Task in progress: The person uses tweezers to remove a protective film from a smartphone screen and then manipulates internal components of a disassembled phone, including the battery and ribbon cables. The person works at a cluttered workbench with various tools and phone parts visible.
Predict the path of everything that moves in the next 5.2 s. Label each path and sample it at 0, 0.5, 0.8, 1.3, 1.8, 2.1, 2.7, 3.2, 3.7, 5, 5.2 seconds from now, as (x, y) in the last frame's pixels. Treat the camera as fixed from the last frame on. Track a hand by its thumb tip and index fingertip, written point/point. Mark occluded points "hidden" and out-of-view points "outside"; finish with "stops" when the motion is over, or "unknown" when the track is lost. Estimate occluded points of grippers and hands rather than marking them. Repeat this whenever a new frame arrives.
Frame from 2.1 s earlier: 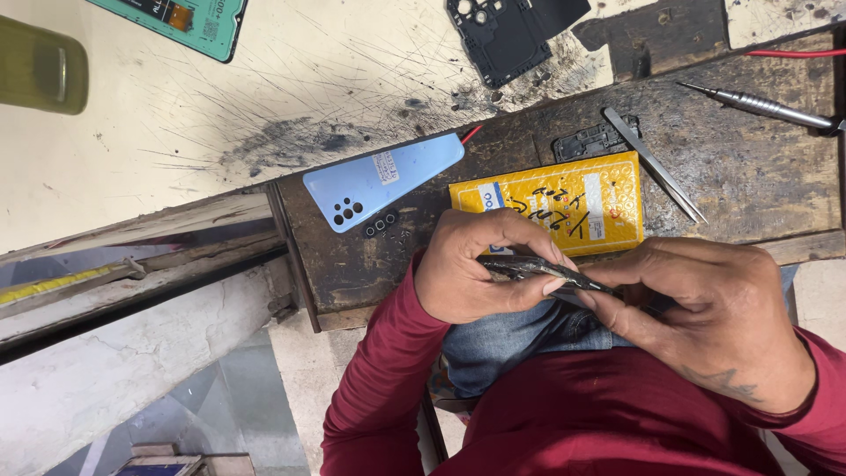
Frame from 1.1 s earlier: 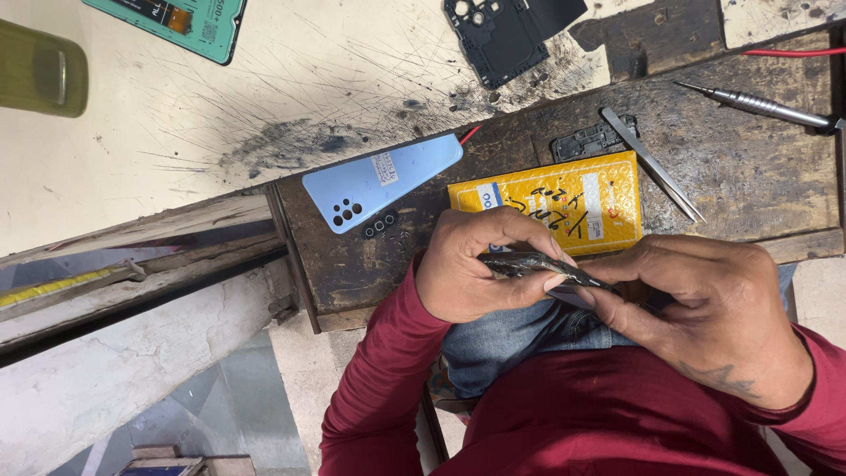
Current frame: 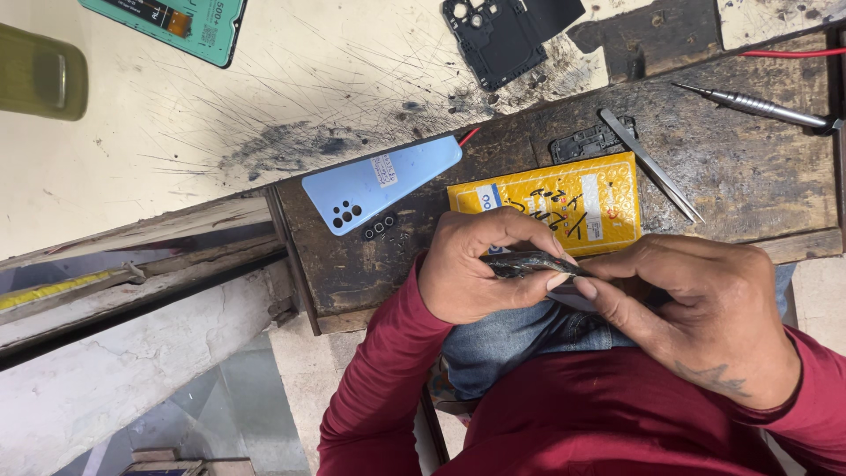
disassembled smartphone chassis: (549, 270) (551, 267) (554, 265) (555, 264) (558, 262) (558, 263) (558, 264) (558, 264) (561, 266) (567, 288) (569, 300)
left hand: (556, 281)/(553, 251) (558, 278)/(555, 246) (561, 275)/(558, 244) (558, 275)/(558, 243) (559, 271)/(560, 242) (560, 273)/(558, 243) (560, 275)/(561, 244) (563, 276)/(561, 244) (562, 270)/(560, 237) (570, 266)/(568, 242) (571, 281)/(567, 256)
right hand: (589, 291)/(598, 266) (588, 287)/(600, 262) (591, 282)/(600, 259) (591, 284)/(598, 260) (593, 285)/(593, 260) (590, 285)/(594, 261) (592, 287)/(592, 263) (592, 284)/(593, 260) (587, 277)/(595, 257) (599, 298)/(593, 275) (599, 315)/(593, 290)

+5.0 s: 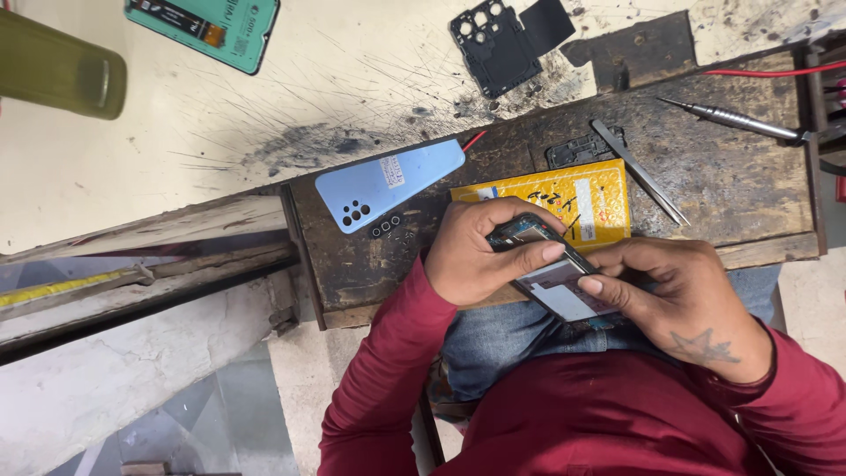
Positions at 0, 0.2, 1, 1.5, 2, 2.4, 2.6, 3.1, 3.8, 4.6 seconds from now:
disassembled smartphone chassis: (555, 276) (557, 287) (587, 257) (535, 199) (498, 182) (509, 188) (527, 189) (574, 137) (537, 189) (526, 236)
left hand: (556, 250)/(555, 231) (557, 263)/(554, 243) (543, 244)/(540, 232) (467, 227)/(470, 218) (434, 222)/(453, 197) (448, 220)/(464, 193) (454, 228)/(476, 189) (494, 187)/(517, 149) (462, 228)/(482, 190) (461, 278)/(473, 231)
right hand: (587, 288)/(582, 268) (587, 302)/(581, 280) (635, 272)/(627, 243) (578, 234)/(550, 203) (537, 211)/(512, 175) (553, 223)/(527, 187) (570, 218)/(552, 180) (576, 152)/(552, 139) (588, 209)/(561, 177) (578, 269)/(552, 234)

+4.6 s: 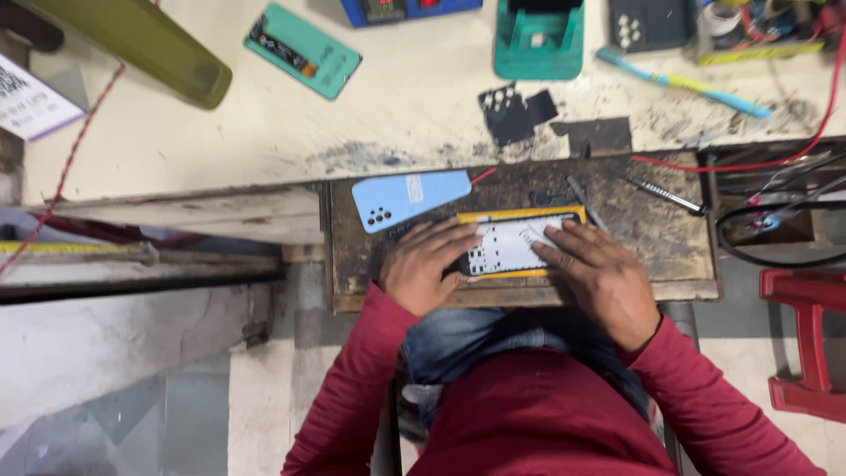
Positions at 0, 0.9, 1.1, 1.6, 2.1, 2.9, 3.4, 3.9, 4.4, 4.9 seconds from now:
left hand: (460, 277)/(476, 238) (478, 284)/(467, 211) (483, 278)/(468, 210) (479, 274)/(465, 210) stops
right hand: (552, 275)/(536, 244) (540, 272)/(558, 212) (510, 282)/(524, 216) (538, 254)/(552, 207) (549, 252)/(551, 212) (519, 262)/(518, 213) (535, 258)/(538, 206) (553, 256)/(558, 206) (528, 301)/(525, 248) (535, 296)/(539, 242)

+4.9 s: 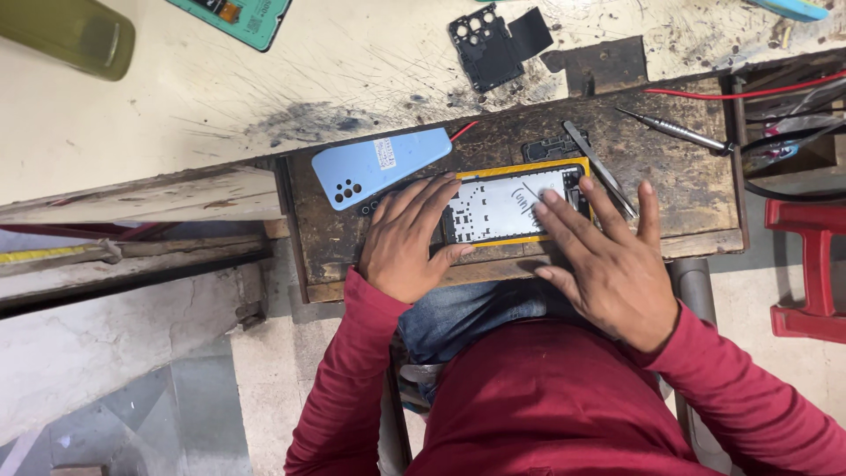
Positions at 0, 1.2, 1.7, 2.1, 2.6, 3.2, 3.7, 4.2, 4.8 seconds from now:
disassembled smartphone chassis: (516, 206) (509, 223) (502, 224) (509, 213) (500, 203) stops
metal tweezers: (600, 168) (605, 274) (514, 288) (510, 261) (461, 232) (440, 209) (439, 222) (428, 231) (413, 245)
left hand: (470, 251)/(451, 181) (467, 268)/(441, 193) (465, 266)/(440, 191) (469, 259)/(445, 184) (466, 255)/(441, 180) stops
right hand: (540, 269)/(541, 204) (639, 260)/(636, 225) (520, 236)/(528, 233) (523, 240)/(527, 227) (491, 244)/(491, 233) (465, 219)/(467, 206) (465, 230)/(466, 220) (463, 241)/(462, 231) (461, 249)/(459, 240)

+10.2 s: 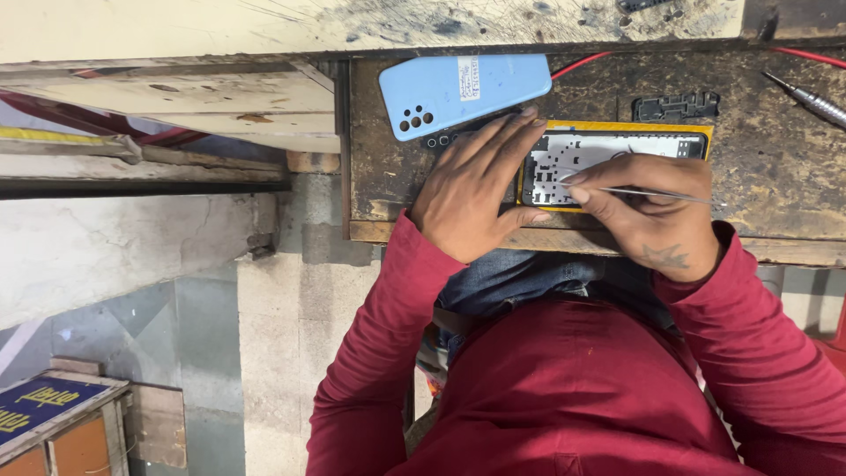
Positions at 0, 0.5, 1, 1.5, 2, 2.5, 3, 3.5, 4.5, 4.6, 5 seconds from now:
disassembled smartphone chassis: (608, 157) (624, 172) stops
metal tweezers: (629, 192) (678, 191) (692, 189) (685, 186) (687, 187) (666, 208) stops
left hand: (544, 219)/(534, 121) (524, 196)/(525, 197) (537, 205)/(523, 196) (517, 196)/(521, 181) (450, 176)/(454, 186) (528, 179)/(550, 142) (528, 186)/(549, 141) stops
right hand: (576, 193)/(581, 186) (613, 179)/(621, 175) (624, 175)/(630, 171) (616, 172)/(624, 168) (619, 172)/(626, 165) (607, 213)/(610, 199) (605, 209)/(607, 196) (603, 215)/(606, 204) (605, 209)/(605, 197) (605, 216)/(605, 206) (607, 212)/(609, 200)

